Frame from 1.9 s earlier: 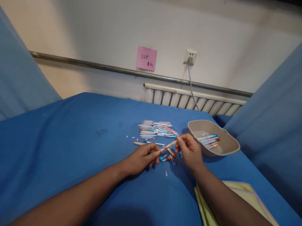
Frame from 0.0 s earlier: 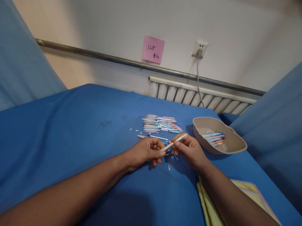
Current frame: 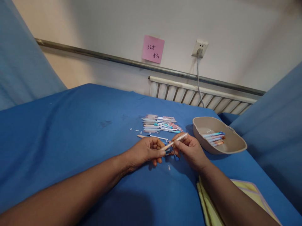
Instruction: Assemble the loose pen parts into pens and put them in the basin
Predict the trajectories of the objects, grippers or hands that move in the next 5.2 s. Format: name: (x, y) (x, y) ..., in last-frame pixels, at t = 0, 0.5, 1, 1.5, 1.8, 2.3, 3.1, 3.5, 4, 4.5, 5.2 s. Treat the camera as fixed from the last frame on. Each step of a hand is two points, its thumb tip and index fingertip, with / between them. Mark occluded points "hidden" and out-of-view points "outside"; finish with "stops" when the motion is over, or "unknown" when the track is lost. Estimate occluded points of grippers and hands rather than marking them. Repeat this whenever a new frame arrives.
peach pen body with white refill: (164, 149) (165, 147) (159, 153) (161, 150) (160, 150) (159, 154) (158, 155) (158, 153) (160, 153) (164, 149) (159, 156)
pale pink upper pen barrel: (181, 137) (183, 138) (182, 138) (184, 136) (192, 131) (182, 133) (181, 136) (190, 131) (188, 132) (179, 139) (181, 139)
left hand: (169, 154)/(165, 152) (170, 152)/(170, 150) (168, 149)/(168, 153) (167, 149)/(171, 147) (165, 148)/(169, 146) (166, 149)/(168, 148) (169, 149)/(168, 150) (168, 149)/(167, 149) (169, 151)/(168, 151) (171, 152)/(167, 148) (170, 151)/(168, 147)
right hand: (175, 142)/(174, 143) (177, 142)/(174, 141) (178, 143)/(175, 143) (178, 139)/(176, 140) (190, 130)/(189, 134) (177, 135)/(174, 135) (175, 136)/(173, 142) (189, 129)/(181, 137) (185, 130)/(180, 137) (169, 142)/(171, 145) (171, 145)/(171, 146)

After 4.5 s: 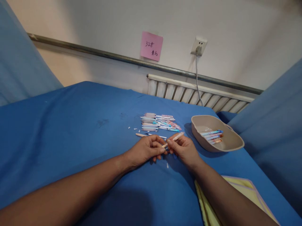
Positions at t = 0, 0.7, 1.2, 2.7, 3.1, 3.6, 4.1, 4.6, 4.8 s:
peach pen body with white refill: (162, 148) (157, 154) (156, 156) (154, 136) (156, 138) (158, 143) (157, 147) stops
orange upper pen barrel: hidden hidden hidden (171, 135) (180, 134) (179, 135) (175, 141) (170, 145) (166, 147)
left hand: (169, 150)/(165, 146) (168, 149)/(166, 145) (169, 148)/(167, 149) (158, 136)/(158, 136) (161, 139)/(161, 139) (163, 145)/(164, 144) (164, 149)/(166, 145) (164, 149)/(165, 146) (163, 149)/(166, 148)
right hand: (167, 140)/(169, 143) (170, 144)/(170, 144) (168, 143)/(170, 145) (171, 137)/(171, 136) (182, 132)/(183, 135) (181, 132)/(182, 136) (169, 143)/(171, 143) (167, 146)/(167, 146) (166, 144)/(169, 151)

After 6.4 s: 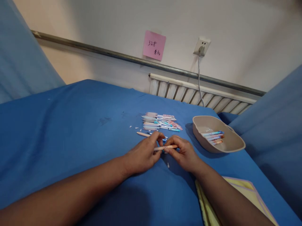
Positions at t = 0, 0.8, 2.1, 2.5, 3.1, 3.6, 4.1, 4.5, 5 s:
peach pen body with white refill: (159, 149) (163, 146) (167, 151) (167, 149) (162, 158) (162, 159) (158, 133) (156, 133) (159, 138)
orange upper pen barrel: (171, 147) (174, 140) (171, 147) (171, 143) (173, 137) (173, 138) (165, 127) (163, 127) (165, 134)
left hand: (162, 151)/(166, 141) (170, 149)/(166, 154) (169, 153)/(170, 154) (170, 153)/(171, 154) (171, 152)/(166, 154) (171, 153)/(167, 153) (162, 133)/(163, 137) (162, 133)/(163, 132) (164, 139)/(162, 141)
right hand: (166, 149)/(167, 150) (168, 144)/(169, 144) (164, 152)/(169, 152) (168, 149)/(168, 149) (172, 143)/(168, 142) (167, 144)/(170, 146) (182, 134)/(183, 139) (181, 154)/(180, 153) (179, 151)/(178, 150)

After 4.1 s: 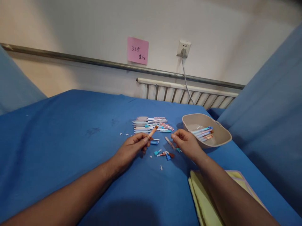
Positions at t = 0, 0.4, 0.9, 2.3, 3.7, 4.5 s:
peach pen body with white refill: (147, 139) (146, 139) (149, 143) (134, 130) (133, 132) (130, 131)
orange upper pen barrel: (153, 131) (152, 132) (155, 139) (137, 123) (137, 126) (134, 124)
left hand: (150, 138)/(152, 142) (151, 138)/(153, 137) (154, 144)/(153, 146) (140, 128)/(138, 132) (137, 130)/(138, 133) (135, 129)/(136, 132)
right hand: (171, 136)/(173, 141) (174, 156)/(172, 155) (171, 153)/(171, 152) (171, 138)/(170, 132) (147, 129)/(143, 127) (147, 128)/(144, 122)

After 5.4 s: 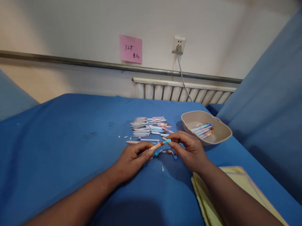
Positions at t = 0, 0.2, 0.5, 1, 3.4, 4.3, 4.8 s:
peach pen body with white refill: (151, 149) (150, 150) (151, 152) (152, 149) (193, 124) (193, 129) (193, 129)
orange upper pen barrel: (158, 146) (158, 147) (159, 148) (158, 144) (202, 121) (199, 126) (199, 126)
teal pen clicker cap: (168, 141) (167, 145) (167, 144) (165, 137) (208, 119) (205, 124) (205, 124)
left hand: (155, 151)/(158, 156) (155, 153)/(159, 154) (157, 153)/(159, 159) (156, 149)/(157, 159) (200, 116)/(198, 116) (129, 135)/(131, 133) (137, 143)/(140, 140)
right hand: (170, 144)/(166, 140) (170, 147)/(163, 144) (166, 147)/(164, 144) (175, 134)/(166, 138) (158, 141)/(155, 137) (171, 134)/(170, 133) (165, 140)/(163, 141)

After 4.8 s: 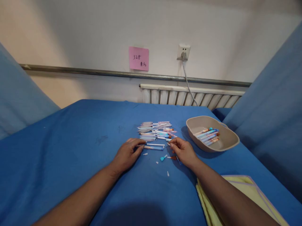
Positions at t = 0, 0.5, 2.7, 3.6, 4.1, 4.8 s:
peach lower pen barrel: (145, 147) (146, 151) (130, 136) (153, 143) (153, 142) (148, 137)
white ink refill with blue tip: (155, 144) (155, 145) (166, 136) (170, 137) (168, 139) (167, 137)
left hand: (144, 147)/(147, 144) (150, 152)/(150, 151) (136, 139)/(137, 138) (154, 146)/(153, 149) (156, 147)/(153, 146) (156, 140)/(153, 142)
right hand: (170, 145)/(169, 146) (164, 152)/(160, 147) (170, 144)/(167, 143) (171, 141)/(167, 141) (170, 143)/(166, 144) (169, 142)/(165, 142)

